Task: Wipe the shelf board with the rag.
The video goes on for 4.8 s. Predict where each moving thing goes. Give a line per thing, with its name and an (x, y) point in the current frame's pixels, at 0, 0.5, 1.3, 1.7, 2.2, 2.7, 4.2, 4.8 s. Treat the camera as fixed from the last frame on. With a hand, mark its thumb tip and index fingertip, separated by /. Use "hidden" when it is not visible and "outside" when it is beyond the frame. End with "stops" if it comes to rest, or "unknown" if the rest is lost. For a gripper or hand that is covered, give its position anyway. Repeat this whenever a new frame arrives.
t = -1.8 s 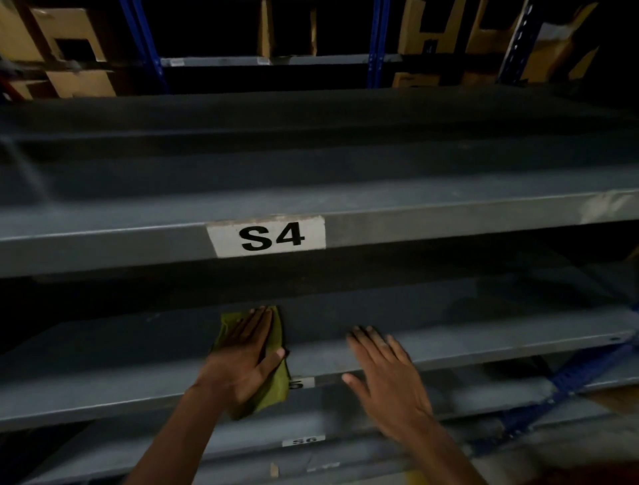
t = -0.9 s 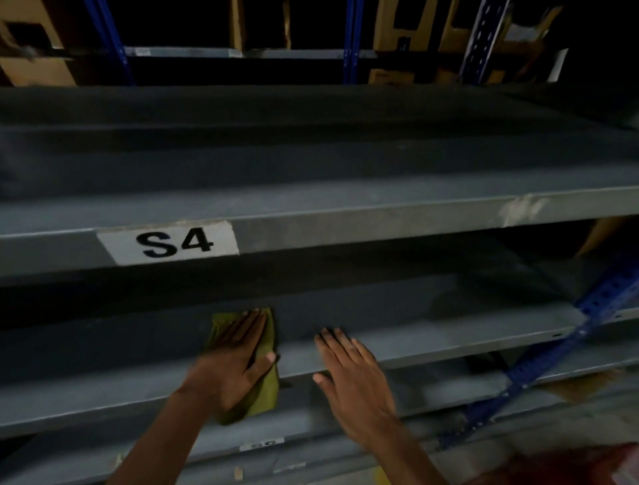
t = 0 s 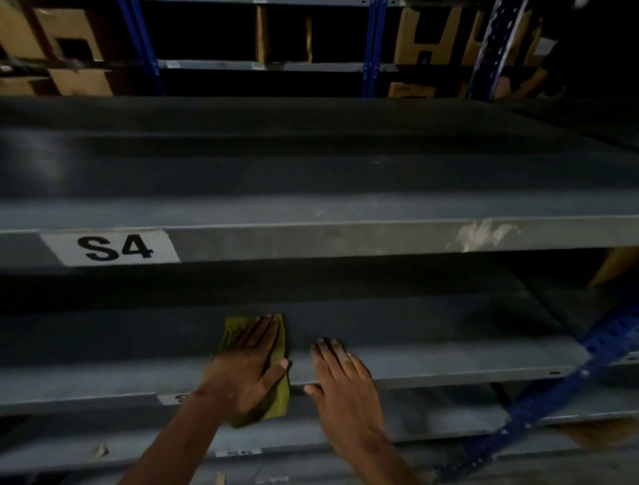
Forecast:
olive green rag: (256, 366) (244, 359) (285, 364) (270, 364) (315, 350) (293, 356) (376, 357) (367, 351)
left hand: (284, 357)/(271, 316) (274, 348)/(255, 307) (312, 350)/(300, 311) (296, 352)/(281, 311) (343, 338)/(327, 301) (318, 345)/(299, 303) (400, 345)/(385, 306) (389, 332)/(371, 294)
right hand: (303, 397)/(316, 352) (304, 411)/(314, 358) (327, 387)/(317, 356) (346, 375)/(359, 336) (349, 384)/(360, 343) (377, 379)/(386, 345) (415, 379)/(412, 351) (428, 382)/(428, 350)

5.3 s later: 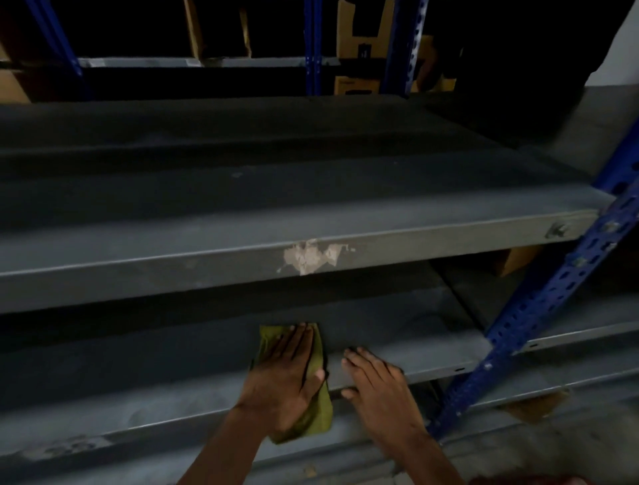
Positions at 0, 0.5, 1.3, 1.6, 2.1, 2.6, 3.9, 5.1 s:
olive green rag: (295, 380) (288, 363) (293, 374) (306, 361) (342, 360) (326, 367) (365, 349) (382, 342)
left hand: (320, 367)/(308, 323) (315, 337)/(299, 300) (317, 356)/(300, 314) (333, 335)/(314, 299) (371, 347)/(351, 308) (356, 354)/(333, 312) (391, 329)/(374, 294) (410, 325)/(391, 294)
right hand: (344, 395)/(341, 369) (364, 401)/(381, 357) (384, 391)/(398, 358) (389, 384)/(406, 358) (388, 381)/(402, 362) (400, 389)/(408, 363) (414, 373)/(409, 371) (417, 380)/(413, 379)

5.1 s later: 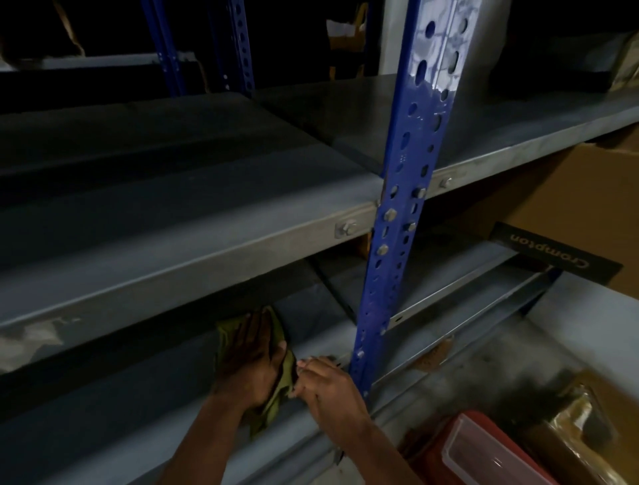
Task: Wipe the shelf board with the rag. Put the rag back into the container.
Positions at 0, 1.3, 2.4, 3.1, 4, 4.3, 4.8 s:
olive green rag: (256, 364) (319, 329) (281, 374) (143, 462) (222, 426) (243, 425) (299, 427)
left hand: (280, 337)/(262, 308) (346, 318)/(335, 283) (301, 384)/(297, 342) (178, 452)/(161, 402) (208, 388)/(219, 378) (227, 397)/(229, 377) (281, 409)/(272, 386)
right hand: (295, 393)/(291, 393) (350, 396)/(337, 353) (320, 400)/(307, 339) (295, 412)/(272, 365) (215, 420)/(200, 401) (259, 410)/(243, 374) (297, 424)/(293, 388)

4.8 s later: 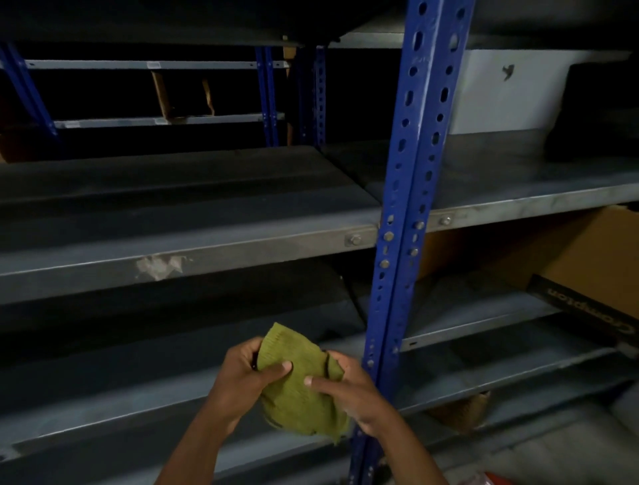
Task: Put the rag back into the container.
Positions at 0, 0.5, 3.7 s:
olive green rag: (302, 384) (396, 468) hidden
left hand: (291, 366)/(289, 349) (316, 391)/(321, 379) outside
right hand: (301, 381)/(304, 358) (393, 479)/(390, 444) unknown

